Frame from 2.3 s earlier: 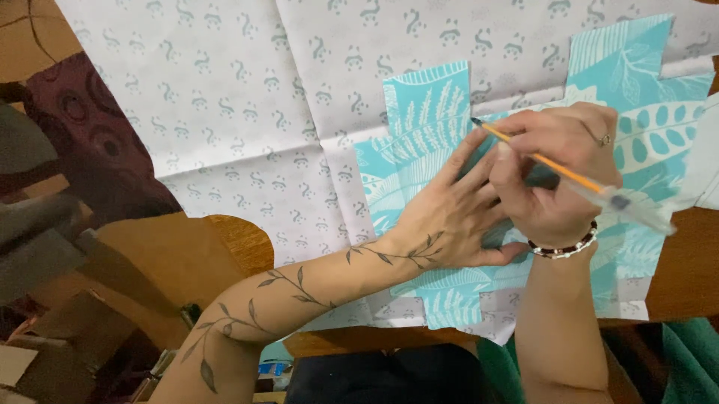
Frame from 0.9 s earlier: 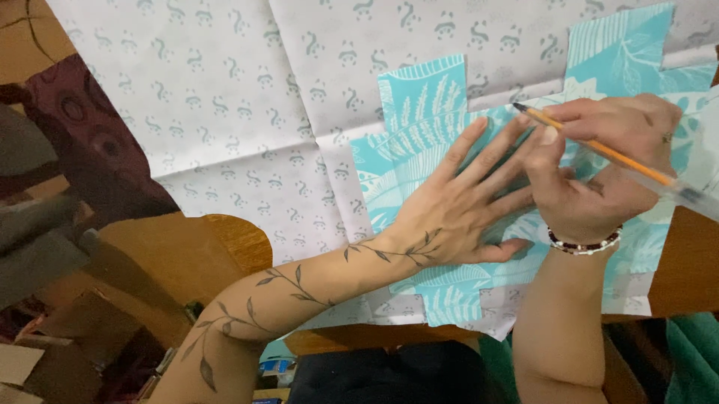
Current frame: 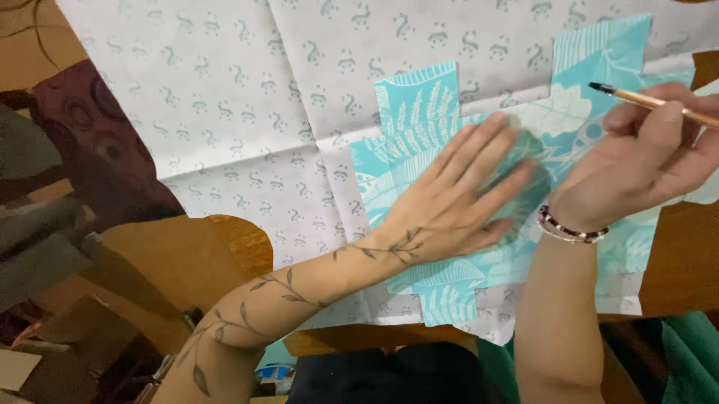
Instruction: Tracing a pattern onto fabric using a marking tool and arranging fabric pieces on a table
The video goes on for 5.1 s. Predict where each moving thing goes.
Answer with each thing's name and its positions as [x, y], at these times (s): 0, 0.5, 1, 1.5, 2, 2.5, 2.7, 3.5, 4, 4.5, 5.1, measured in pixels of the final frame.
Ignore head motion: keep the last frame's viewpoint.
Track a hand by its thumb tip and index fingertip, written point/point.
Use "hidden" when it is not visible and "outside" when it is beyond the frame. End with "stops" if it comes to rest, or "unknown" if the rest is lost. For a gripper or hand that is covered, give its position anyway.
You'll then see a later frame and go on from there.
orange pen with clear cap: [680, 111] [669, 116] [569, 87] [549, 133] [543, 145] [539, 145] [534, 140] [535, 83] [536, 90] [512, 99] [517, 84]
left hand: [513, 223]/[534, 158] [474, 195]/[461, 112] [475, 214]/[461, 108] [476, 229]/[454, 101] [471, 227]/[456, 96] [471, 227]/[454, 94] [472, 226]/[454, 96] stops
right hand: [667, 112]/[668, 102] [656, 118]/[662, 107] [518, 79]/[529, 73] [479, 126]/[485, 127] [475, 127]/[480, 122] [467, 129]/[479, 110] [473, 110]/[477, 103] [481, 79]/[496, 63] [483, 74]/[495, 74] [445, 95]/[456, 81] [466, 79]/[480, 76]

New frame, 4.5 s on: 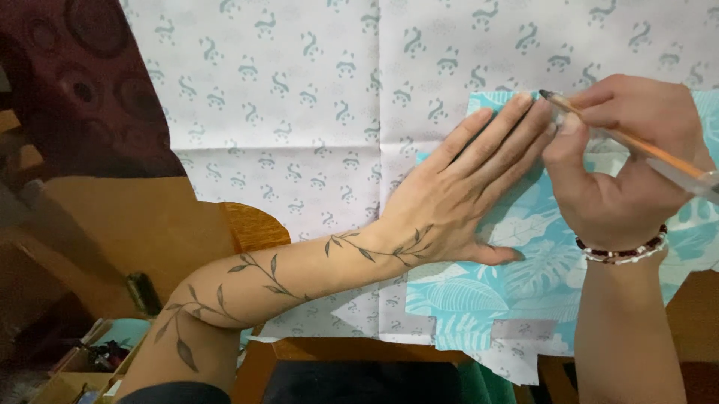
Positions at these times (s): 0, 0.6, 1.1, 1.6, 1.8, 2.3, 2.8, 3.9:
orange pen with clear cap: [643, 146] [649, 129] [620, 140] [585, 161] [576, 163] [612, 160] [577, 163] [566, 174]
left hand: [523, 262]/[551, 127] [525, 262]/[552, 127] [527, 259]/[546, 133] [517, 264]/[530, 145] [522, 263]/[533, 143] [522, 259]/[542, 139] [544, 220]/[553, 151] [540, 216]/[546, 139]
right hand: [561, 123]/[566, 107] [586, 110]/[597, 109] [544, 120]/[552, 106] [503, 124]/[507, 122] [499, 133]/[502, 122] [554, 133]/[574, 136] [507, 136]/[515, 132] [498, 141]/[500, 140]

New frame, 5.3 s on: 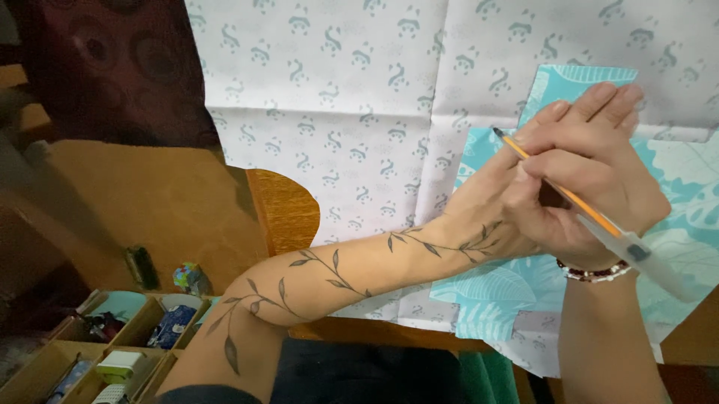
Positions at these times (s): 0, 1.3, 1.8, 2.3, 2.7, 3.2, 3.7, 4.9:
orange pen with clear cap: [586, 208] hidden hidden hidden outside outside outside outside
left hand: [519, 168]/[528, 149] [582, 193]/[634, 113] [637, 347]/[666, 345] [658, 354]/[695, 339] [639, 362]/[715, 334] [641, 362]/[709, 327] [640, 362]/[708, 331] [639, 356]/[705, 330]

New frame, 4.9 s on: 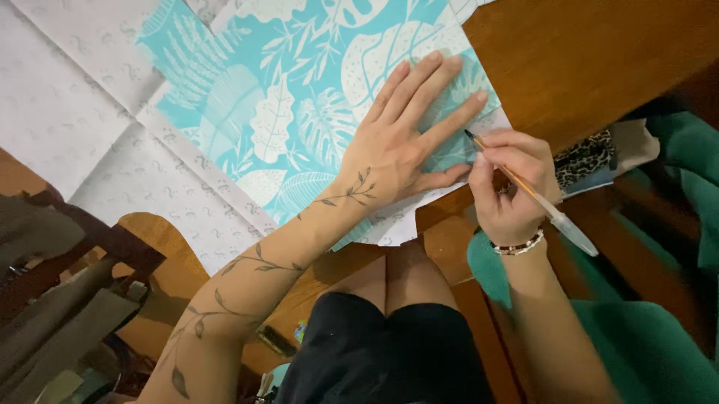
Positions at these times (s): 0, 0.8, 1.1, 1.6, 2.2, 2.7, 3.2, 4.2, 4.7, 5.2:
orange pen with clear cap: [528, 190] [542, 215] [543, 218] [551, 236] [534, 229] [522, 231] [506, 235] [474, 249] [466, 252] [469, 248]
left hand: [479, 164]/[484, 96] [481, 167]/[492, 93] [480, 167]/[493, 93] [466, 167]/[467, 167] [457, 169]/[464, 166] [436, 182]/[462, 162] [438, 189]/[450, 158] [445, 183]/[478, 153] [447, 172]/[485, 152] [446, 180]/[481, 153]
right hand: [486, 153]/[491, 149] [498, 175]/[499, 174] [499, 180]/[503, 179] [503, 194]/[511, 188] [497, 186]/[504, 185] [487, 187]/[493, 188] [466, 198]/[473, 196] [437, 214]/[442, 210] [430, 213]/[435, 212] [431, 210]/[433, 209]

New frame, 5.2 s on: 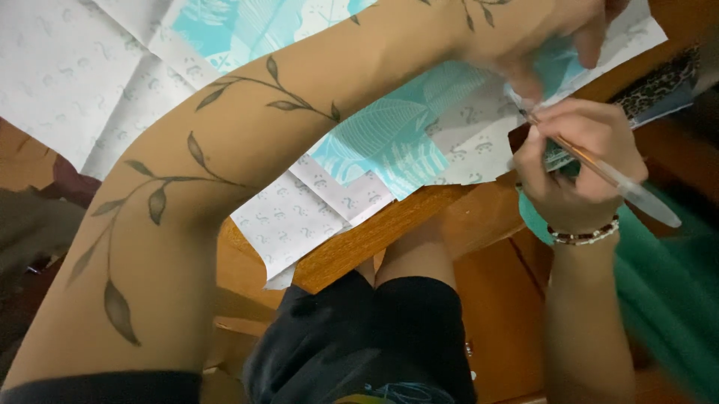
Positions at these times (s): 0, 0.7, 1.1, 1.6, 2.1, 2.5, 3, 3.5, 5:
orange pen with clear cap: [598, 166] [566, 150] [568, 144] [607, 152] [579, 125] [553, 137] [512, 160] [477, 180] [486, 170]
left hand: [533, 98]/[585, 53] [544, 69]/[569, 55] [554, 56]/[561, 55] [440, 125]/[507, 54] [428, 170]/[501, 64] [426, 173]/[500, 64] [424, 174]/[496, 66] [430, 174]/[496, 68] [408, 183]/[429, 166]
right hand: [537, 126]/[540, 124] [513, 106]/[520, 105] [513, 97]/[517, 100] [536, 109]/[542, 95] [525, 92]/[526, 84] [504, 103]/[500, 99] [465, 124]/[467, 118] [441, 142]/[440, 143] [442, 147]/[440, 148]

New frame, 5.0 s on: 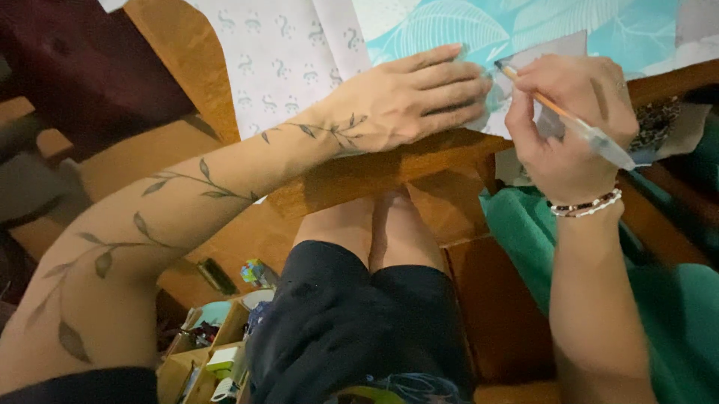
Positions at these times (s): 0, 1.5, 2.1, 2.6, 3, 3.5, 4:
orange pen with clear cap: [564, 114] [568, 155] [552, 159] [534, 158] [529, 160] [502, 175] [489, 180]
left hand: [455, 119]/[486, 107] [467, 107]/[486, 103] [461, 98]/[462, 94] [458, 105]/[489, 84] [447, 118]/[497, 88] [450, 126]/[503, 95] [450, 124]/[506, 95]
right hand: [528, 79]/[525, 79] [531, 123]/[530, 122] [518, 128]/[519, 127] [501, 127]/[503, 124] [490, 131]/[492, 126] [470, 140]/[470, 138] [454, 145]/[457, 142]

